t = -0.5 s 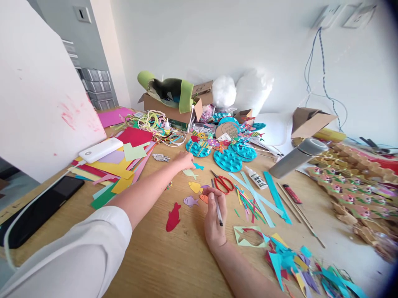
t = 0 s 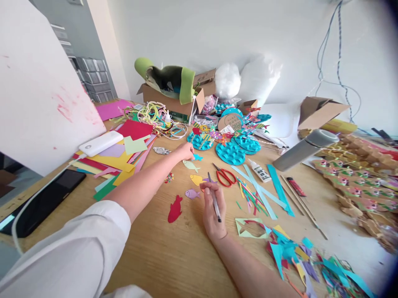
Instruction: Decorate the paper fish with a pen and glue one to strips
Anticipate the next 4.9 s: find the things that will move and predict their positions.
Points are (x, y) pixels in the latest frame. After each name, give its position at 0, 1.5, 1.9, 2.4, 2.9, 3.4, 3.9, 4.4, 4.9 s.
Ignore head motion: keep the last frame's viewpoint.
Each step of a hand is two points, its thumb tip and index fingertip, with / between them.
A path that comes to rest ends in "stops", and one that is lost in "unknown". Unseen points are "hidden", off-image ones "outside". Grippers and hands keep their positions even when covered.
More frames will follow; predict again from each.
pen: (214, 198) (220, 198) (223, 196) (217, 195) (195, 204) stops
right hand: (205, 191)/(200, 190) (215, 188)/(206, 181) (219, 188)/(206, 185) (216, 188)/(206, 192) (184, 202)/(189, 207) stops

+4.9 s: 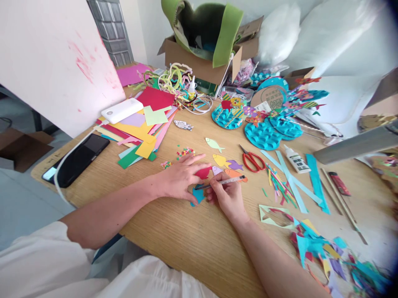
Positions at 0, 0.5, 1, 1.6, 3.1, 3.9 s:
left hand: (198, 205)/(207, 185) (199, 204)/(206, 185) (199, 204)/(205, 185) (197, 203)/(205, 184) (199, 208)/(200, 193) (200, 209)/(201, 193)
right hand: (208, 178)/(212, 185) (207, 179)/(212, 185) (206, 180)/(210, 185) (206, 181)/(210, 186) (218, 181)/(220, 183) (217, 181)/(220, 184)

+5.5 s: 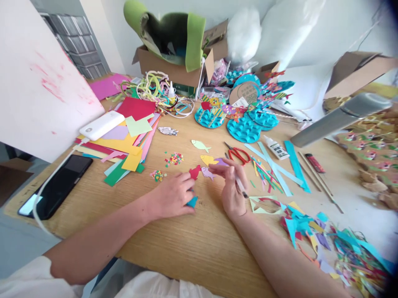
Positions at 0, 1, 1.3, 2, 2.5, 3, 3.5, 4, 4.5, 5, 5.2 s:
pen: (235, 176) (217, 213) (227, 226) (232, 187) (216, 170) (206, 156) (219, 163) (200, 154) (212, 155) (199, 148) (199, 147)
blue paper fish: (193, 201) (199, 194) (210, 206) stops
orange paper fish: (226, 173) (226, 173) (226, 173) (222, 170) (218, 159) (214, 150) (210, 153) (208, 146) (209, 145) hidden hidden
yellow paper fish: (208, 160) (208, 160) (208, 160) (208, 160) (201, 151) (195, 142) (192, 136) (192, 136) (192, 136) (192, 136) (192, 140)
purple paper fish: (221, 162) (221, 162) (221, 162) (221, 162) (215, 153) (217, 146) (213, 148) stops
left hand: (194, 213)/(193, 196) (201, 228)/(199, 226) (204, 231)/(206, 220) (201, 199)/(201, 185) (201, 201)/(200, 186) (201, 201)/(201, 187) (200, 193)/(199, 185) (200, 193)/(199, 186) (200, 193)/(199, 185) (199, 174)/(197, 162) (200, 164)/(199, 154)
right hand: (229, 167)/(221, 163) (217, 213)/(201, 196) (229, 227)/(212, 208) (227, 191)/(217, 176) (209, 173)/(206, 161) (202, 157)/(199, 146) (212, 164)/(208, 156) (195, 159)/(192, 149) (207, 157)/(203, 150) (198, 150)/(192, 145) (200, 151)/(192, 144)

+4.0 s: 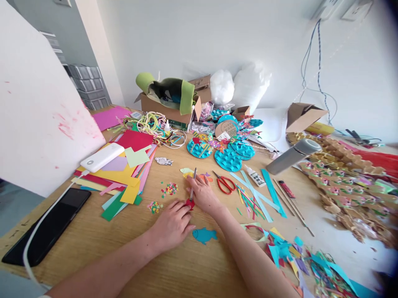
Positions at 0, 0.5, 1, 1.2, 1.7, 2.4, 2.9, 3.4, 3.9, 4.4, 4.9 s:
pen: (193, 184) (204, 185) (192, 178) (192, 177) (196, 175) (205, 182) (211, 237) (215, 233) (225, 229) (230, 226) (217, 218)
left hand: (195, 224)/(194, 216) (195, 225)/(194, 216) (193, 204)/(191, 192) (194, 194)/(192, 184) (195, 199)/(194, 190) (198, 216)/(199, 213) (194, 210)/(197, 213) (187, 201)/(189, 208) (186, 199)/(186, 208) (176, 193)/(186, 201) (201, 226)/(196, 211)
right hand: (189, 189)/(186, 179) (200, 187)/(196, 180) (191, 180)/(187, 175) (193, 181)/(186, 174) (195, 177)/(190, 172) (205, 186)/(199, 178) (203, 233)/(198, 235) (206, 225)/(200, 225) (214, 220)/(210, 220) (219, 217)/(215, 216) (209, 215)/(203, 211)

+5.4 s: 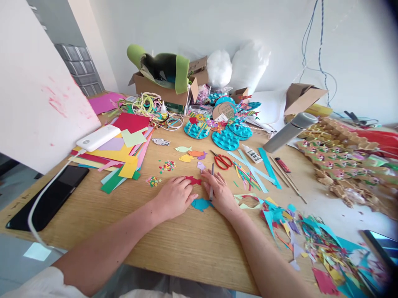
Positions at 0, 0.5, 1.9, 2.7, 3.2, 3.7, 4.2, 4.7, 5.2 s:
pen: (212, 181) (214, 188) (211, 189) (220, 192) (208, 202) (204, 191) (211, 189) (216, 189) (209, 190)
blue paper fish: (200, 204) (200, 204) (198, 203) (187, 194) (186, 194) (187, 194) (191, 194) stops
left hand: (196, 194)/(194, 189) (196, 192)/(195, 192) outside (192, 220)/(188, 204) (189, 215)/(187, 201) (191, 215)/(189, 204) (192, 214)/(191, 200) (194, 208)/(192, 203) (189, 190)/(187, 198)
right hand: (206, 183)/(200, 175) (209, 188)/(198, 181) (200, 201)/(198, 178) (207, 192)/(203, 185) (199, 203)/(192, 197) (198, 195)/(191, 183) (204, 191)/(196, 179) (217, 191)/(204, 182) (218, 190)/(206, 180)

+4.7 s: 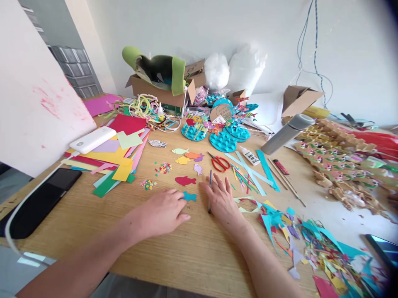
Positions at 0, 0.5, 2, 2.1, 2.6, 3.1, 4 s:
pen: (210, 192) (202, 195) stops
yellow paper strip: hidden hidden hidden hidden (235, 173) (185, 191) (179, 183)
left hand: (189, 212)/(187, 207) (184, 193)/(183, 201) (183, 188)/(186, 188) (183, 188)/(186, 188) (182, 187)/(185, 190) (177, 193)/(181, 199) (179, 188)/(177, 192)
right hand: (214, 194)/(201, 185) (215, 192)/(202, 182) (232, 169)/(235, 172) (233, 169)/(236, 173) (232, 163)/(233, 169) (180, 187)/(185, 187) (176, 176)/(181, 180)

